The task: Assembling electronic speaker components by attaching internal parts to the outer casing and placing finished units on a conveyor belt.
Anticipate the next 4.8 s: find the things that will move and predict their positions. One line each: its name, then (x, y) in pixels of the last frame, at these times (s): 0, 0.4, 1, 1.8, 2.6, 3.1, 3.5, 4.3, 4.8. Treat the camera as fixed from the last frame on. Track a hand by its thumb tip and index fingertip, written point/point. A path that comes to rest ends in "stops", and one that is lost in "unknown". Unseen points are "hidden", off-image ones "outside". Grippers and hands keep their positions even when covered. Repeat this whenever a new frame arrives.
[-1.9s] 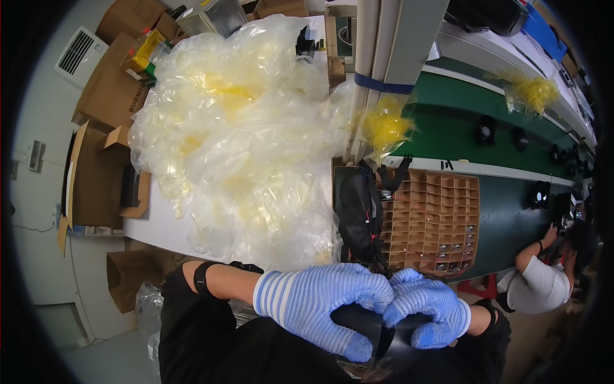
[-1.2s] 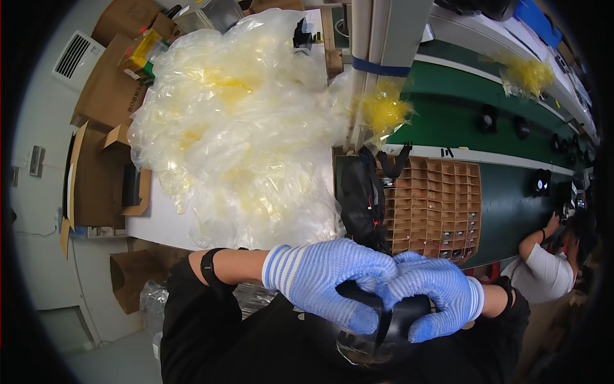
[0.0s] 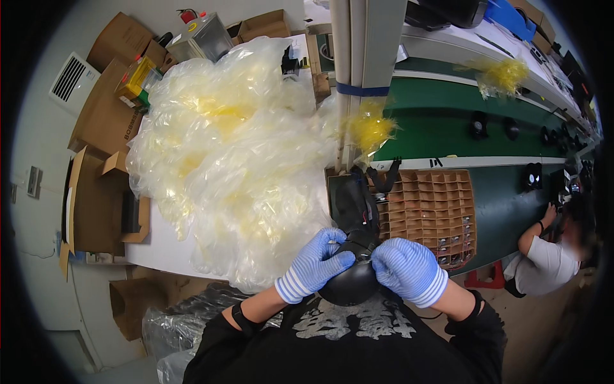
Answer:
black domed casing half: (363, 252) (367, 244) (363, 228) (339, 221) (319, 240) (380, 231) (399, 211) (450, 133) (471, 118)
black casing half with grille: (345, 282) (347, 278) (342, 263) (327, 263) (313, 269) (320, 276) (343, 270) (317, 248) (319, 244)
strip of clear tape: (366, 257) (367, 252) (387, 208) (371, 248) hidden hidden hidden hidden hidden
left hand: (349, 255)/(345, 241) (351, 250)/(346, 236) (349, 268)/(338, 239) (332, 238)/(336, 212) (306, 239)/(319, 220) (286, 239)/(311, 249) (320, 273)/(328, 276) (280, 234)/(295, 248) (271, 207)/(284, 224)
right hand: (377, 267)/(376, 256) (370, 276)/(375, 259) (403, 195)/(397, 202) (388, 223)/(381, 230) (417, 170)/(395, 159) (396, 242)/(386, 201) (419, 211)/(401, 194) (467, 143)/(453, 143) (357, 252)/(339, 215)

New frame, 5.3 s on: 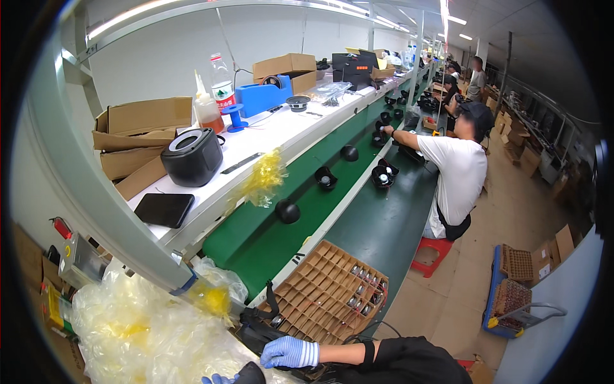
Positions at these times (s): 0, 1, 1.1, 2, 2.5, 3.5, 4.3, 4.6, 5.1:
black casing half with grille: (249, 374) outside outside outside outside outside outside (265, 378) (263, 377)
small speaker driver with wires: hidden hidden hidden hidden hidden hidden (306, 325) (299, 342) (297, 357)
left hand: (199, 380)/outside outside outside outside/(278, 372) outside/(266, 377) outside/(275, 378) outside/(266, 382) outside/(265, 379) (255, 371)/(274, 361)
right hand: (267, 364)/(264, 362) (252, 349)/(256, 341) (256, 352)/(257, 348) (283, 363)/(273, 352) (355, 319)/(367, 312) (347, 297)/(352, 301) (307, 330)/(308, 317) (298, 351)/(297, 335) outside

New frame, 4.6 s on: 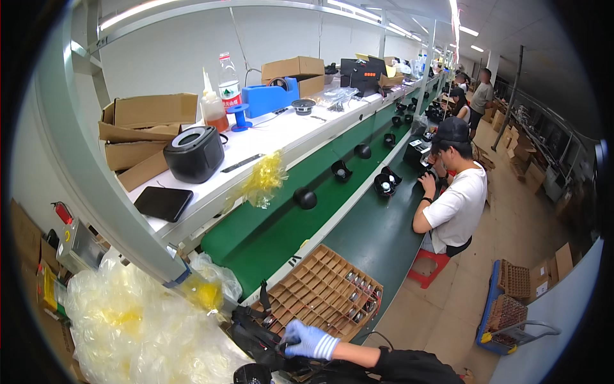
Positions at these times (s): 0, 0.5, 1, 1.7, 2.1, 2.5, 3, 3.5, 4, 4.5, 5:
black casing half with grille: (252, 375) (249, 375) outside outside outside outside (212, 376) (260, 286) hidden hidden hidden
small speaker driver with wires: (290, 343) (285, 357) (279, 377) outside outside outside (268, 380) (289, 289) hidden hidden hidden
left hand: outside/(253, 377) (243, 368)/(263, 360) outside/(265, 373) outside/(280, 376) outside/(280, 374) outside/(276, 374) (250, 381)/(279, 369) (231, 371)/(252, 356) outside unknown
right hand: (287, 352)/(288, 336) outside outside/(281, 379) outside outside outside (257, 358)/(250, 350) (299, 270)/(295, 264) (313, 381)/(309, 383) (261, 321)/(260, 316) outside

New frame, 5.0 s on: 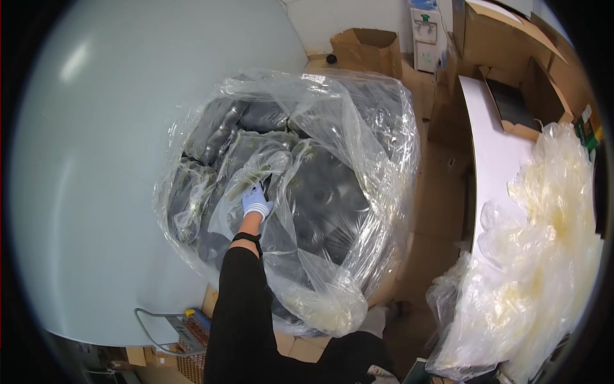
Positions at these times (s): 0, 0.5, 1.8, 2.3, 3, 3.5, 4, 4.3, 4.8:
black domed casing half: (263, 185) (338, 279) outside outside outside outside outside outside outside
black casing half with grille: hidden (355, 255) outside outside outside stops
left hand: (271, 203)/(257, 184) (313, 243)/(328, 236) outside outside outside outside outside outside outside
right hand: outside/(456, 383) outside/(443, 372) outside outside outside outside outside outside unknown

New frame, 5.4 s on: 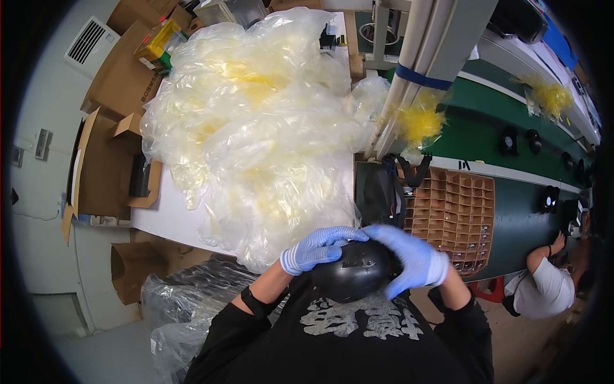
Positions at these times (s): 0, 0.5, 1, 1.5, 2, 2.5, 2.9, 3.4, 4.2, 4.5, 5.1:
black domed casing half: (336, 276) (333, 295) (361, 345) (330, 255) (334, 210) (370, 230) (402, 189) (392, 186) (403, 238) (394, 243) (483, 148)
black casing half with grille: (374, 267) (376, 291) (414, 353) (450, 273) (421, 275) (464, 209) (458, 199) (459, 207) stops
left hand: (341, 251)/(363, 238) (346, 246)/(363, 244) (360, 374)/(395, 329) (327, 255)/(320, 252) (372, 253)/(367, 224) (392, 269)/(381, 268) (409, 163)/(401, 171) (370, 160)/(373, 175) (346, 211)/(369, 193) (360, 220)/(387, 225) (339, 224)/(359, 221)
right hand: (381, 297)/(373, 226) (377, 313)/(368, 265) (415, 355)/(414, 333) (506, 235)/(489, 258) (474, 220)/(454, 250) (506, 188)/(491, 199) (446, 209)/(456, 208) (435, 229)/(449, 220) (391, 271)/(385, 269) (381, 276)/(376, 275) (492, 161)/(483, 155)

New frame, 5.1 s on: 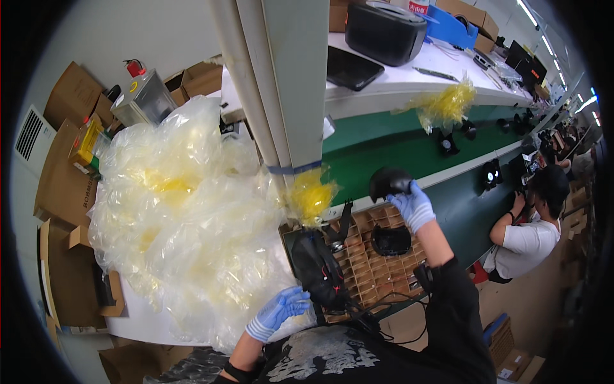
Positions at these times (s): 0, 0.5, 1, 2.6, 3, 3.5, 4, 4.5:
black domed casing half: (390, 184) (442, 187) stops
black casing half with grille: (391, 240) (391, 240) (375, 252) (290, 300) (290, 303) (285, 315) (306, 309) (323, 303)
left hand: (281, 299)/(300, 288) (287, 297)/(301, 288) (308, 301)/(314, 288) (290, 293)/(292, 290) (279, 289)/(286, 291) (270, 299)/(281, 299) (338, 337)/(324, 323) (269, 289)/(293, 270)
right hand: (412, 180)/(401, 179) (406, 197)/(406, 195) (382, 261)/(380, 247) (335, 299)/(334, 300) (325, 217)/(330, 214) (356, 220)/(364, 221) (337, 292)/(307, 280) (343, 307)/(319, 276)

